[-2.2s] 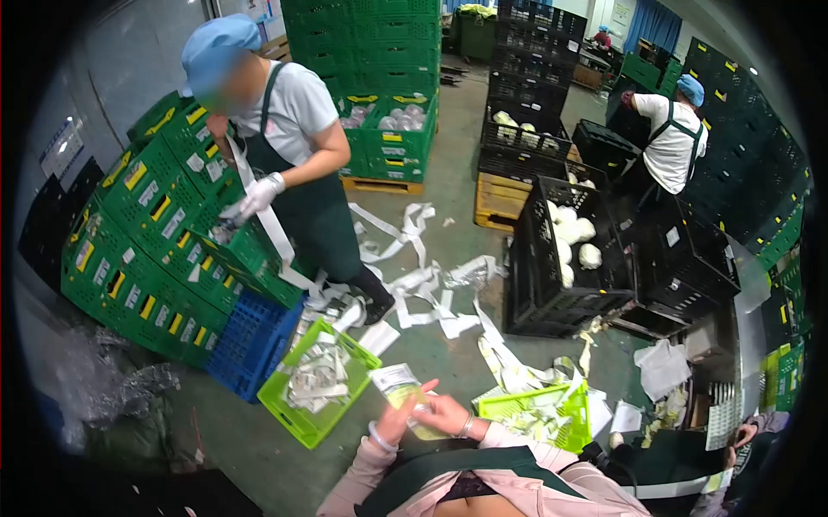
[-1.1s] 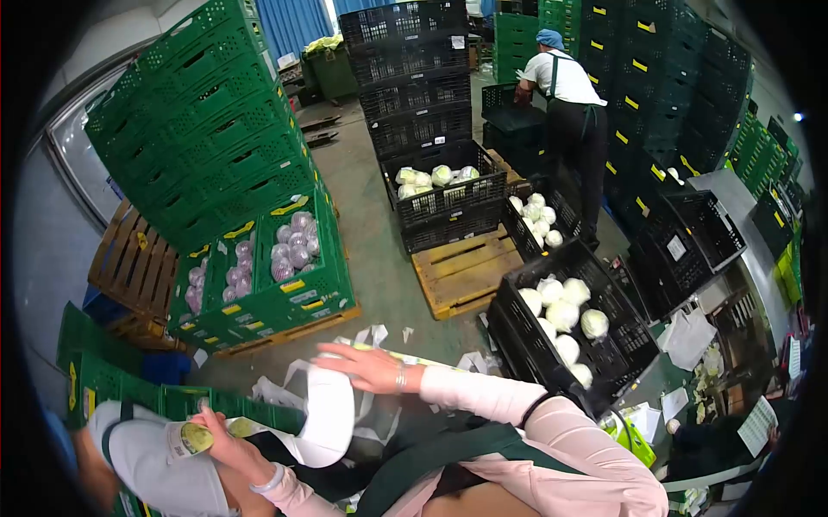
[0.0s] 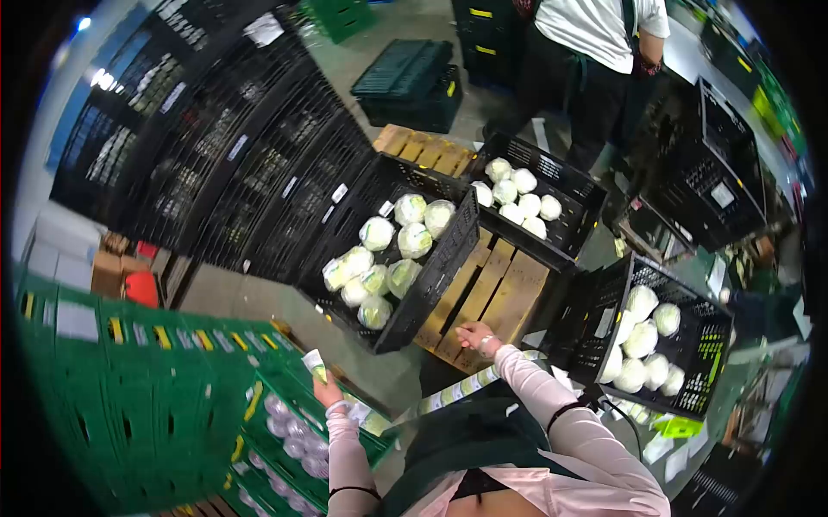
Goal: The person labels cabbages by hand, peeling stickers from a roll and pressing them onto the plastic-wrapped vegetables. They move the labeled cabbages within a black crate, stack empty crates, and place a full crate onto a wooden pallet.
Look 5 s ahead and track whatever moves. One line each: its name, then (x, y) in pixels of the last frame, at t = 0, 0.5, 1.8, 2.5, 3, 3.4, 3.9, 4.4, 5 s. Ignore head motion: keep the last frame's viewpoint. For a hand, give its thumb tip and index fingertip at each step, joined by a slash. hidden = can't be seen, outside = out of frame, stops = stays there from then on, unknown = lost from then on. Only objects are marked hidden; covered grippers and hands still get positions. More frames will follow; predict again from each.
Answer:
strip of green and white labels: (323, 377) (313, 315) (667, 427) (618, 452) (685, 385) (674, 403) (619, 424) (619, 426) (642, 395)
green and white sticker: hidden hidden hidden hidden hidden hidden (683, 387) (651, 338) (650, 336)
left hand: (327, 370)/(319, 369) (322, 317)/(317, 315) (642, 439)/(646, 433) (619, 446)/(628, 437) (681, 399)/(688, 387) (663, 413)/(670, 401) (622, 418)/(619, 417) (617, 422)/(615, 419) (640, 388)/(640, 384)
right hand: (456, 330)/(457, 332) (384, 316)/(412, 306) (653, 465)/(666, 455) (713, 433)/(711, 434) (710, 380)/(711, 371) (696, 399)/(693, 389) (700, 391)/(698, 392) (663, 331)/(666, 331) (646, 344)/(656, 322)

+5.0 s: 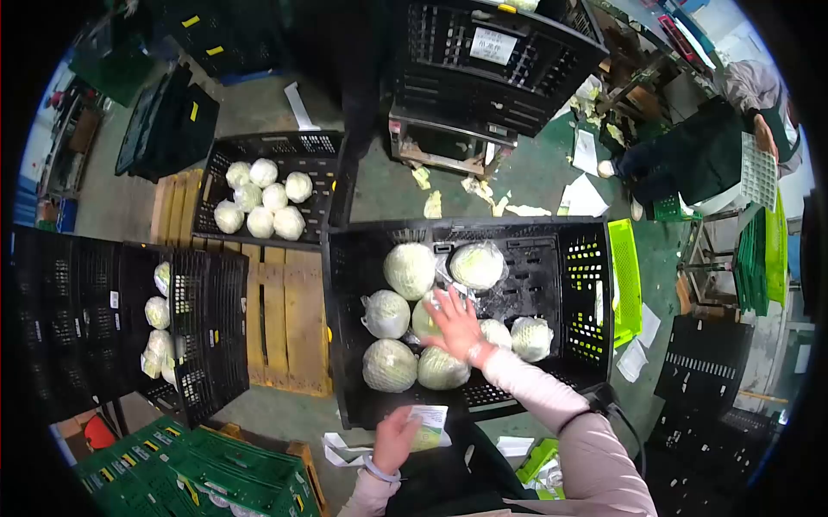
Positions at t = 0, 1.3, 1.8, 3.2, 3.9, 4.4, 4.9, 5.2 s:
strip of green and white labels: (427, 428) (401, 418) (386, 453) (354, 476) (400, 480) (422, 472) (453, 457) (457, 469)
green and white sticker: hidden (398, 397) (400, 265) stops
green and white sticker: hidden hidden hidden (359, 424) (378, 368) stops
green and white sticker: hidden hidden hidden hidden hidden hidden (462, 435) (486, 340)
left hand: (418, 419)/(422, 412) (402, 419)/(398, 403) (378, 460)/(384, 455) (353, 473)/(354, 462) (394, 468)/(398, 460) (421, 482)/(420, 470) (452, 458)/(449, 449) (447, 475)/(457, 464)
right hand: (425, 339)/(431, 302) (401, 384)/(403, 378) (388, 283)/(385, 255) (364, 402)/(369, 398) (397, 468)/(399, 447) (429, 380)/(416, 354) (468, 415)/(473, 408) (477, 342)/(487, 316)

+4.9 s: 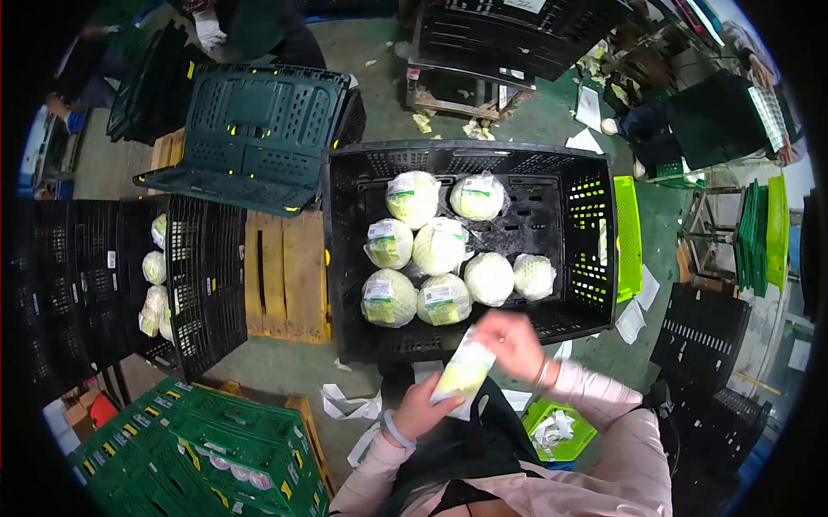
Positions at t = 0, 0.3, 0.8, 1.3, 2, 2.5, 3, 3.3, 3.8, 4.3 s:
strip of green and white labels: (457, 389) (460, 406) (489, 365) (503, 379) (347, 303) (316, 380) (164, 439) (130, 427) (126, 388) (141, 391)
black crate of wrapped cabbages: (468, 248) (468, 248) (468, 248) (468, 248) (467, 238) (412, 259) (189, 316) (135, 327) (120, 292) (131, 278)
green and white sticker: (467, 362) (489, 271) (495, 273) (495, 273) hidden hidden hidden hidden hidden hidden
green and white sticker: hidden hidden hidden (555, 255) (533, 286) hidden hidden hidden hidden hidden
left hand: (455, 392)/(452, 382) (450, 413)/(460, 400) (478, 364)/(478, 355) (501, 384)/(496, 370) (341, 273)/(339, 266) (295, 350)/(300, 336) (150, 424)/(149, 415) (120, 420)/(120, 413) (116, 384)/(119, 381) (123, 382)/(126, 379)
right hand: (473, 339)/(478, 333) (480, 273)/(490, 246) (500, 347)/(506, 337) (561, 237)/(566, 237) (617, 255)/(637, 242) (551, 220)/(561, 215) (254, 224)/(264, 233) (112, 204)/(122, 200) (101, 175)/(111, 158) (120, 247)/(142, 218)

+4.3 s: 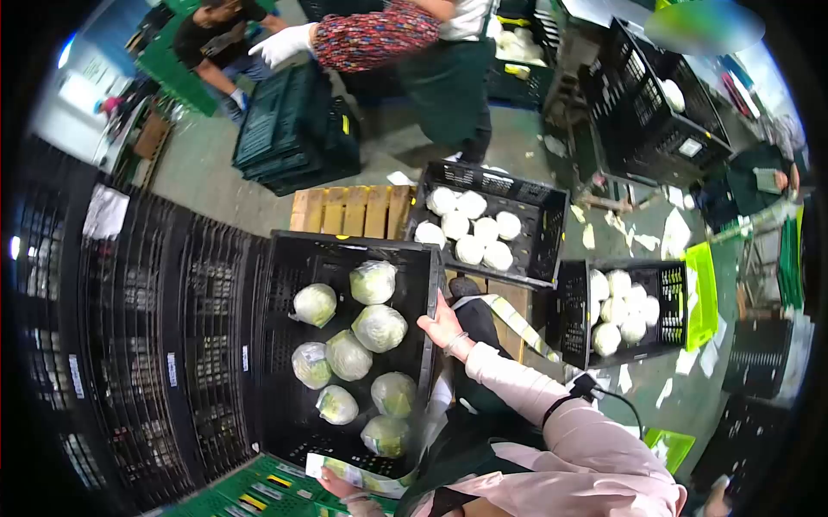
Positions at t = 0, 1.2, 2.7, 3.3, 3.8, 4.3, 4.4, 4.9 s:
strip of green and white labels: (347, 474) (353, 465) (646, 421) (660, 336) (653, 364) (642, 371) (640, 375) (645, 359)
green and white sticker: hidden hidden hidden (655, 338) (653, 307) stops
left hand: (317, 467)/(312, 462) (307, 442)/(308, 441) (646, 419)/(645, 419) (654, 335)/(652, 335) (649, 363)/(649, 362) (642, 368)/(641, 365) (642, 382)/(643, 378) (639, 358)/(637, 355)
right hand: (417, 318)/(437, 287) (459, 325)/(461, 312) (643, 285)/(645, 281) (664, 318)/(661, 316) (649, 303)/(654, 290) (642, 321)/(644, 316) (638, 322)/(641, 310) (648, 347)/(648, 346)

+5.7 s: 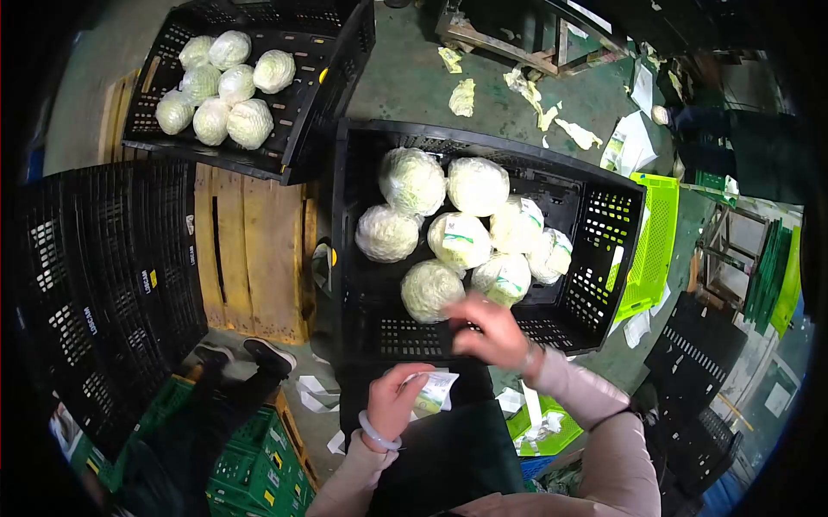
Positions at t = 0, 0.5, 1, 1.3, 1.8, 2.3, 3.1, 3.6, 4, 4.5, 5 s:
strip of green and white labels: (431, 392) (438, 389) (409, 376) (403, 409) (376, 403) (348, 407) (393, 433) (418, 486) (392, 490) (365, 456) (351, 310)
green and white sticker: hidden hidden hidden hidden hidden hidden hidden (428, 500) (577, 348) (410, 307) (438, 303)
left hand: (425, 379)/(429, 369) (424, 402)/(438, 391) (399, 363)/(401, 355) (394, 416)/(402, 405) (361, 392)/(363, 378) (356, 418)/(337, 367) (386, 433)/(391, 418) (419, 487)/(408, 468) (384, 494)/(390, 480) (362, 459)/(366, 450) (338, 286)/(330, 264)
right hand: (450, 345)/(449, 314) (478, 185)/(504, 159) (414, 360)/(423, 345) (403, 179)/(410, 153) (367, 376)/(362, 345) (385, 414)/(372, 410) (371, 275)/(367, 241) (436, 475)/(444, 457) (595, 326)/(605, 318) (409, 320)/(408, 277) (621, 292)/(653, 282)

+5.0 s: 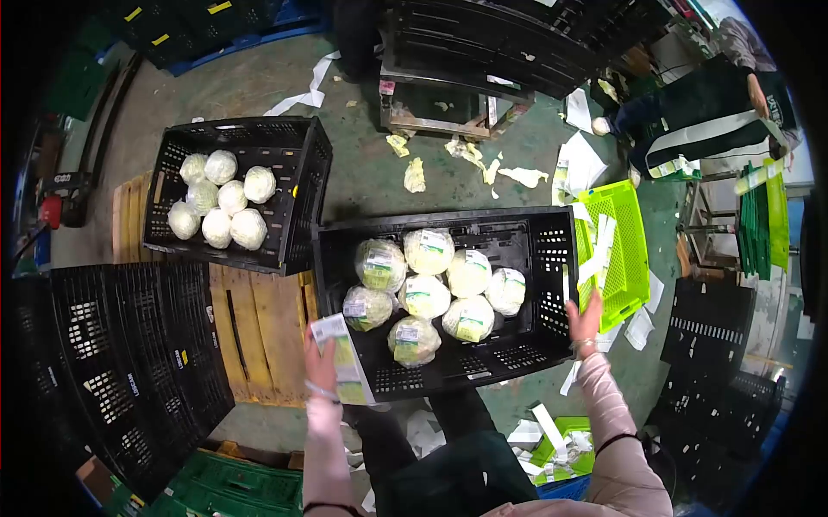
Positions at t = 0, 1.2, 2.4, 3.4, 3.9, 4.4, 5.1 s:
strip of green and white labels: (342, 358) hidden hidden hidden hidden (57, 369) (105, 333)
black crate of wrapped cabbages: (446, 300) (195, 458) (60, 384) stops
right hand: (567, 302)/(595, 283) outside unknown

